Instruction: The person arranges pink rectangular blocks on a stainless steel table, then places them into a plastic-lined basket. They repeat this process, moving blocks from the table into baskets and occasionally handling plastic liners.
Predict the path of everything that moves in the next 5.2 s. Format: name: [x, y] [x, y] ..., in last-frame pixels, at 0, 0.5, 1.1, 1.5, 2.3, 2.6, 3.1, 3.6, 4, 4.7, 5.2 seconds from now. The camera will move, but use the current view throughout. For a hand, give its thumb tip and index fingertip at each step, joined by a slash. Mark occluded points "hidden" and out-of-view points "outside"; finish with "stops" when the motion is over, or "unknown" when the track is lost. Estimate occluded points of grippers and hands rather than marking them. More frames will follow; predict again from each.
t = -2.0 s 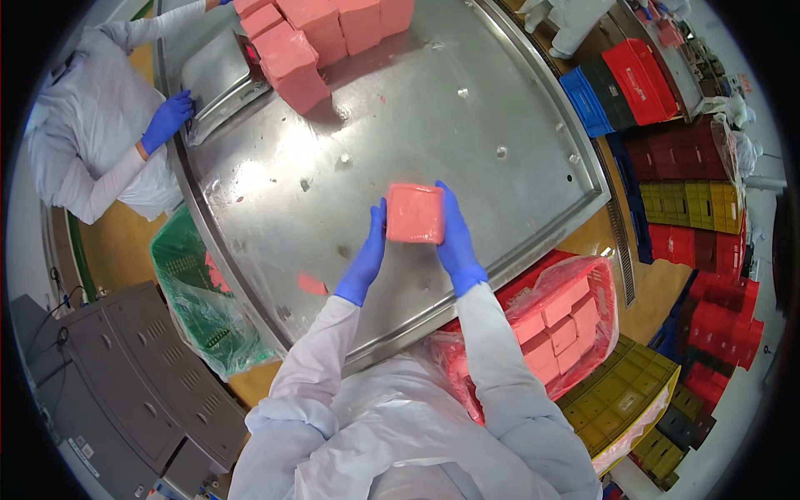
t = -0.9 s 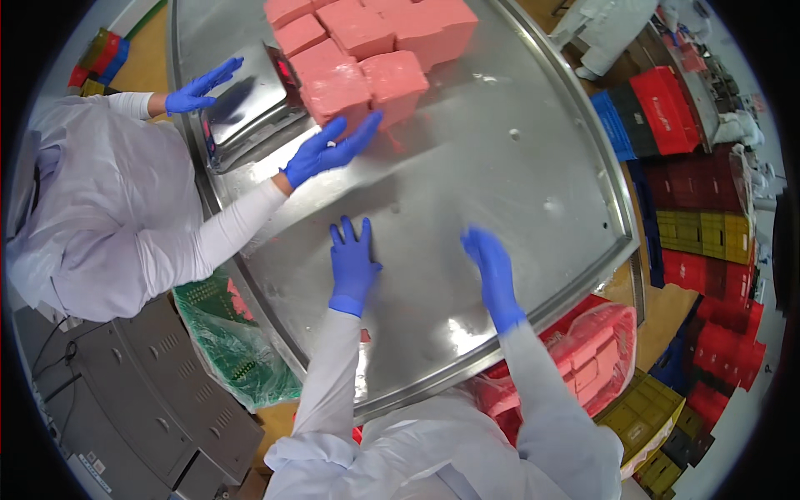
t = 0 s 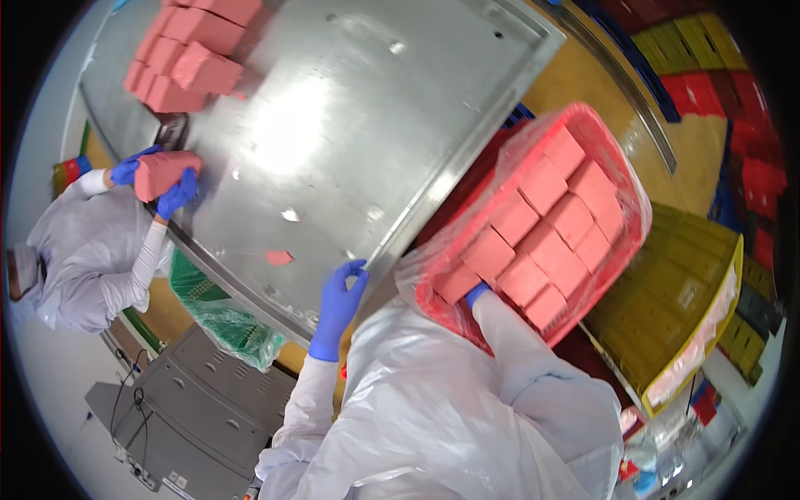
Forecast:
pink rectangular block: [456, 284] [463, 285] [365, 308] [229, 288] [218, 283] [231, 274] [228, 231] [195, 118] [191, 101] stops
left hand: [366, 277]/[363, 266] [459, 299]/[447, 249] [287, 312]/[335, 255] [205, 286]/[214, 248] [207, 265]/[219, 239] [217, 274]/[223, 248] [204, 243]/[213, 219] [197, 125]/[190, 123] [261, 197]/[259, 206] [350, 253]/[350, 237] [497, 318]/[495, 302]
right hand: [470, 259]/[458, 255] [469, 260]/[457, 257] [465, 280]/[451, 249] [226, 292]/[210, 269] [199, 275]/[186, 258] [217, 235]/[213, 221] [252, 184]/[254, 181] [324, 147]/[311, 117] [326, 149]/[312, 120] [532, 281]/[534, 267] [525, 266]/[526, 261]

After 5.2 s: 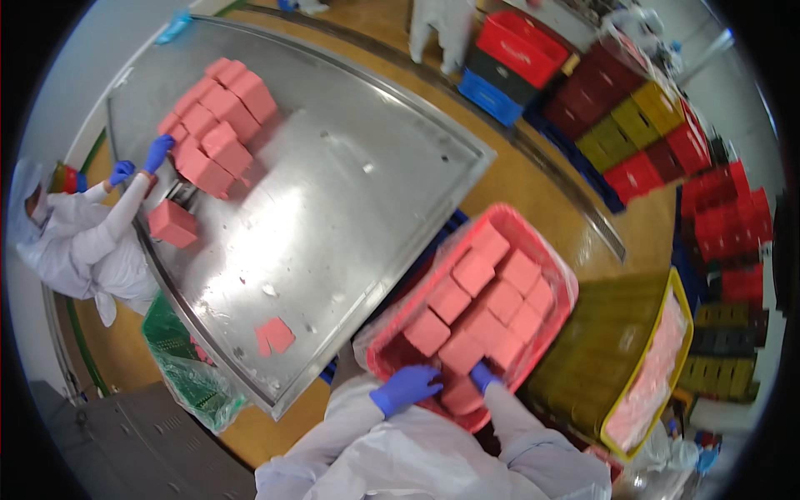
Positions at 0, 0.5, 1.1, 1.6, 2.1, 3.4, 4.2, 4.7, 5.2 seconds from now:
pink rectangular block: [460, 394] [458, 397] [331, 347] [174, 286] [181, 298] [177, 307] [172, 316] [190, 232] [257, 151]
left hand: [439, 387]/[436, 376] [446, 400]/[438, 391] [315, 339]/[344, 329] [217, 294]/[200, 280] [219, 310]/[201, 302] [226, 309]/[201, 299] [192, 326]/[188, 318] [226, 246]/[231, 226] [234, 287]/[216, 264]
right hand: [468, 354]/[470, 350] [459, 365]/[453, 370] [426, 333]/[409, 327] [239, 288]/[236, 276] [205, 263]/[194, 247] [249, 193]/[251, 160] [249, 171]/[251, 163] [244, 232]/[250, 228] [300, 145]/[290, 142]

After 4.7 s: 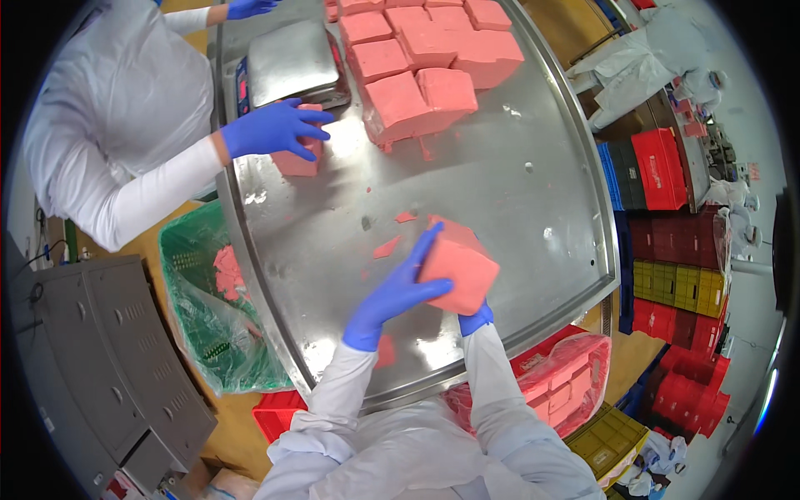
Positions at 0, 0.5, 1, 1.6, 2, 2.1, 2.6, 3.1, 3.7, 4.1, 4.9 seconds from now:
pink rectangular block: [455, 266] [501, 153] [492, 104] stops
pink rectangular block: hidden hidden hidden hidden [508, 417] [502, 419] [479, 414] [526, 434] [381, 352] [316, 340] [360, 160]
left hand: [450, 279]/[439, 231] [358, 269]/[344, 223] [340, 269]/[346, 223] [331, 264]/[326, 239] [500, 437]/[499, 428] [496, 436]/[487, 427] [487, 420]/[480, 400] [527, 440]/[528, 419] [410, 370]/[387, 333] [322, 353]/[302, 313] [330, 181]/[336, 172]
right hand: [446, 247]/[446, 238] [518, 167]/[506, 150] [470, 169]/[470, 162] [453, 360]/[459, 337] [515, 423]/[527, 414] [515, 421]/[521, 412] [488, 390]/[475, 385] [545, 424]/[531, 412] [480, 369]/[479, 357] [408, 329]/[405, 303] [494, 380]/[492, 369]

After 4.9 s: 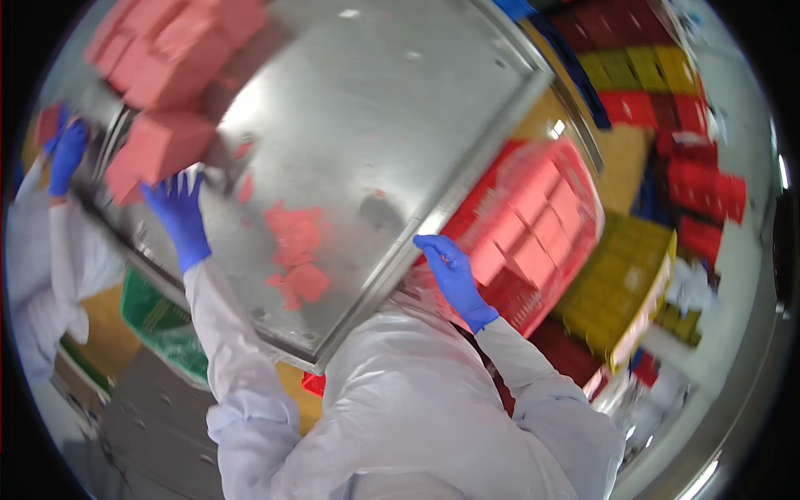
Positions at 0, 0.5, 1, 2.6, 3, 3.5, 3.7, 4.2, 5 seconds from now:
pink rectangular block: [486, 262] [477, 263] [469, 264] [343, 237] [263, 258] [333, 203] [311, 139] [184, 87] [187, 94]
left hand: [152, 184]/[164, 167] [494, 293]/[505, 275] [471, 270]/[469, 254] [330, 261]/[329, 229] [242, 264]/[256, 234] [318, 206]/[297, 189] [282, 156]/[277, 143] [147, 149]/[138, 157] [438, 280]/[442, 271]
right hand: [431, 248]/[424, 237] [484, 253]/[472, 248] [462, 244]/[446, 242] [380, 167]/[364, 162] [285, 268]/[288, 220] [361, 163]/[342, 157] [351, 120]/[335, 111] [229, 78]/[226, 84] [518, 245]/[518, 234]

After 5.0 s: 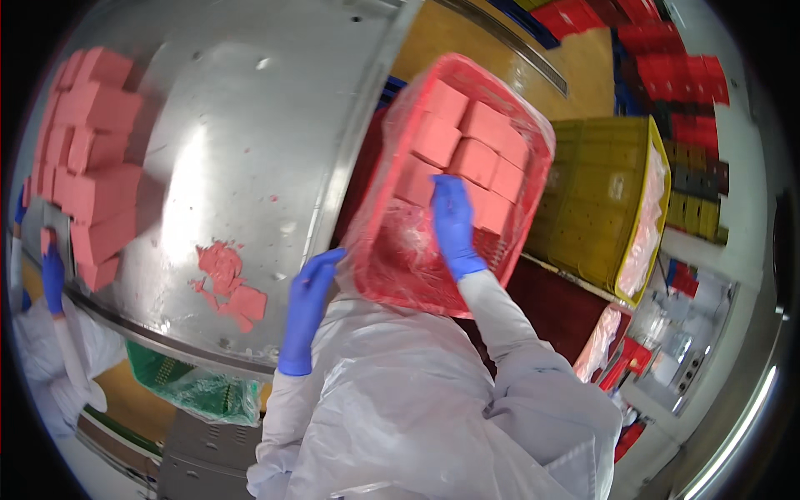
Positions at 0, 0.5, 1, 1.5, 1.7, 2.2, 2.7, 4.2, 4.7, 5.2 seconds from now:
pink rectangular block: hidden hidden [452, 241] [444, 272] [360, 256] [182, 149] [110, 143] stops
pink rectangular block: [462, 202] [462, 202] [462, 202] [462, 202] hidden hidden hidden [442, 219] [459, 239] [181, 204]
left hand: [329, 266]/[339, 254] [476, 238]/[453, 226] [454, 258]/[440, 236] [422, 274]/[430, 258] [316, 280]/[339, 236] [180, 208]/[184, 194] [196, 267]/[173, 250] [433, 231]/[428, 226] [437, 233]/[423, 207] [187, 210]/[189, 192]
right hand: [438, 195]/[434, 183] [491, 201]/[493, 203] [449, 197]/[454, 188] [477, 221]/[466, 224] [429, 188]/[420, 179] [222, 114]/[210, 124] [169, 108]/[174, 109] [442, 184]/[437, 183] [482, 204]/[454, 205] [241, 177]/[241, 163]

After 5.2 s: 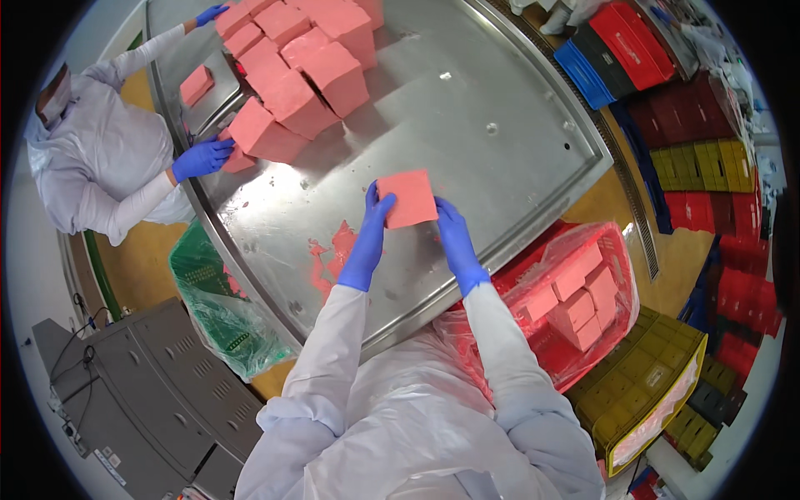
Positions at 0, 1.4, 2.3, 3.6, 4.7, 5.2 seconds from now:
pink rectangular block: [406, 199] [379, 53] hidden [368, 56] stops
pink rectangular block: [539, 302] hidden [517, 297] [330, 247] [406, 166] [423, 51]
left hand: [387, 199]/[384, 182] [357, 233]/[337, 195] [511, 309]/[531, 296] [319, 216]/[372, 203] [375, 157]/[390, 147] [374, 196]/[372, 152]
right hand: [436, 209]/[437, 195] [385, 81]/[390, 81] [522, 291]/[518, 283] [394, 265]/[392, 233] [439, 167]/[440, 156] [449, 48]/[436, 47]

